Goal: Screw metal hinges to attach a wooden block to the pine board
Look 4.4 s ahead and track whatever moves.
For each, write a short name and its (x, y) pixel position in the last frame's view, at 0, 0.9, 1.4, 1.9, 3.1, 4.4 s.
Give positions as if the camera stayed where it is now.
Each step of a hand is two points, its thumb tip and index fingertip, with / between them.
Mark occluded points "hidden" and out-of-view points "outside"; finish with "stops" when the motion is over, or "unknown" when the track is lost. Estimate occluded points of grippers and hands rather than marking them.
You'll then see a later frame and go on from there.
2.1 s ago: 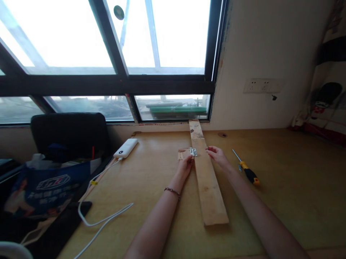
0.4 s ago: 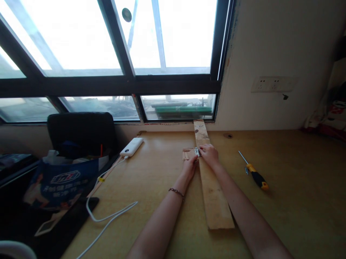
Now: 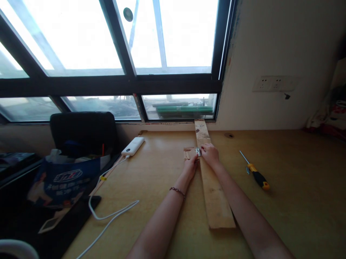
yellow and black screwdriver: (256, 174) (256, 174) (256, 174) (256, 174) (256, 174) (248, 184)
small wooden block with metal hinge: (191, 153) (191, 154) (190, 154) (191, 154) (192, 155) (197, 163)
left hand: (198, 155)/(197, 152) (197, 154)/(196, 151) (198, 155)/(197, 151) (187, 153)/(187, 152) (190, 157)/(187, 158) (209, 202)/(222, 191)
right hand: (202, 149)/(200, 149) (200, 150)/(201, 151) (198, 159)/(198, 142) (197, 160)/(198, 141) (196, 161)/(197, 142) (257, 195)/(253, 190)

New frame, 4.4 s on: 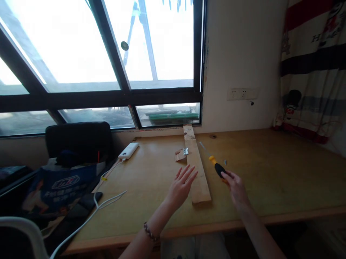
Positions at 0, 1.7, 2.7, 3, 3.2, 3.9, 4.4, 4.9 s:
yellow and black screwdriver: (217, 166) hidden (155, 132) (165, 130) (168, 131) (171, 131) (175, 132) (177, 131)
right hand: (222, 173)/(222, 171) (184, 158)/(184, 141) (183, 157)/(184, 147) stops

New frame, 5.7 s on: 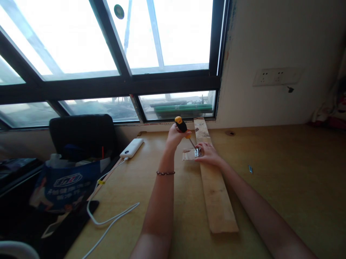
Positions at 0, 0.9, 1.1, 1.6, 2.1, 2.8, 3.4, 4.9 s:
yellow and black screwdriver: (184, 129) (177, 128) (178, 128) (183, 128) (186, 129) (186, 129) (195, 128) (194, 124)
left hand: (192, 133)/(184, 128) (184, 133)/(182, 127) (185, 132)/(183, 127) (190, 132)/(187, 127) (193, 133)/(191, 128) (194, 134)/(192, 129) (201, 133)/(196, 128) (196, 129)/(197, 126)
right hand: (196, 160)/(196, 147) (196, 161)/(196, 147) (196, 161)/(196, 145) (200, 157)/(201, 141) stops

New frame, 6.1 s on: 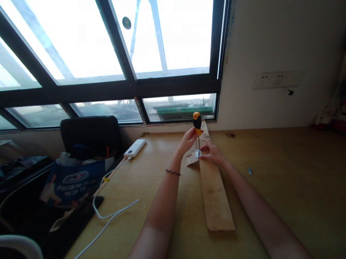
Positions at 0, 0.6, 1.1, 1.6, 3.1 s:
yellow and black screwdriver: (198, 126) (199, 129) (199, 132) (197, 132) (180, 175)
left hand: (201, 134)/(202, 130) (202, 137)/(203, 133) (207, 140)/(204, 135) (203, 139)/(202, 132) (178, 172)/(185, 169)
right hand: (200, 157)/(201, 141) (200, 157)/(201, 141) (200, 157)/(200, 142) (200, 157)/(201, 140) (242, 166)/(240, 164)

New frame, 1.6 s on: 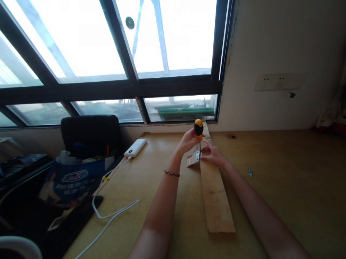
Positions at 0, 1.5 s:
yellow and black screwdriver: (199, 132) (181, 176)
left hand: (205, 140)/(203, 133) (178, 172)/(185, 170)
right hand: (201, 158)/(202, 141) (243, 167)/(241, 166)

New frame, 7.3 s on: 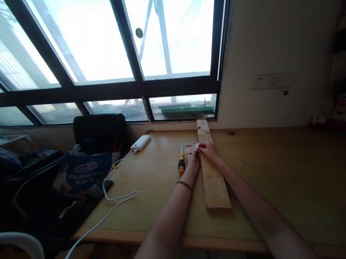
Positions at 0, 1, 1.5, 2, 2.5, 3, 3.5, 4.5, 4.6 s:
yellow and black screwdriver: (182, 162) (182, 162) (182, 162) (182, 162) (182, 162) (182, 162) (182, 162) (163, 132) (159, 127)
left hand: (198, 149)/(196, 148) (198, 149)/(196, 147) (198, 149)/(195, 148) (198, 149)/(195, 148) (198, 149)/(195, 148) (197, 149)/(195, 148) (193, 152)/(194, 153) (169, 135)/(168, 131) (166, 128)/(164, 125)
right hand: (198, 148)/(197, 147) (227, 151)/(227, 151) (201, 145)/(202, 145) (201, 145)/(201, 145) (200, 147)/(201, 147) (197, 152)/(197, 137) (196, 152)/(196, 142) stops

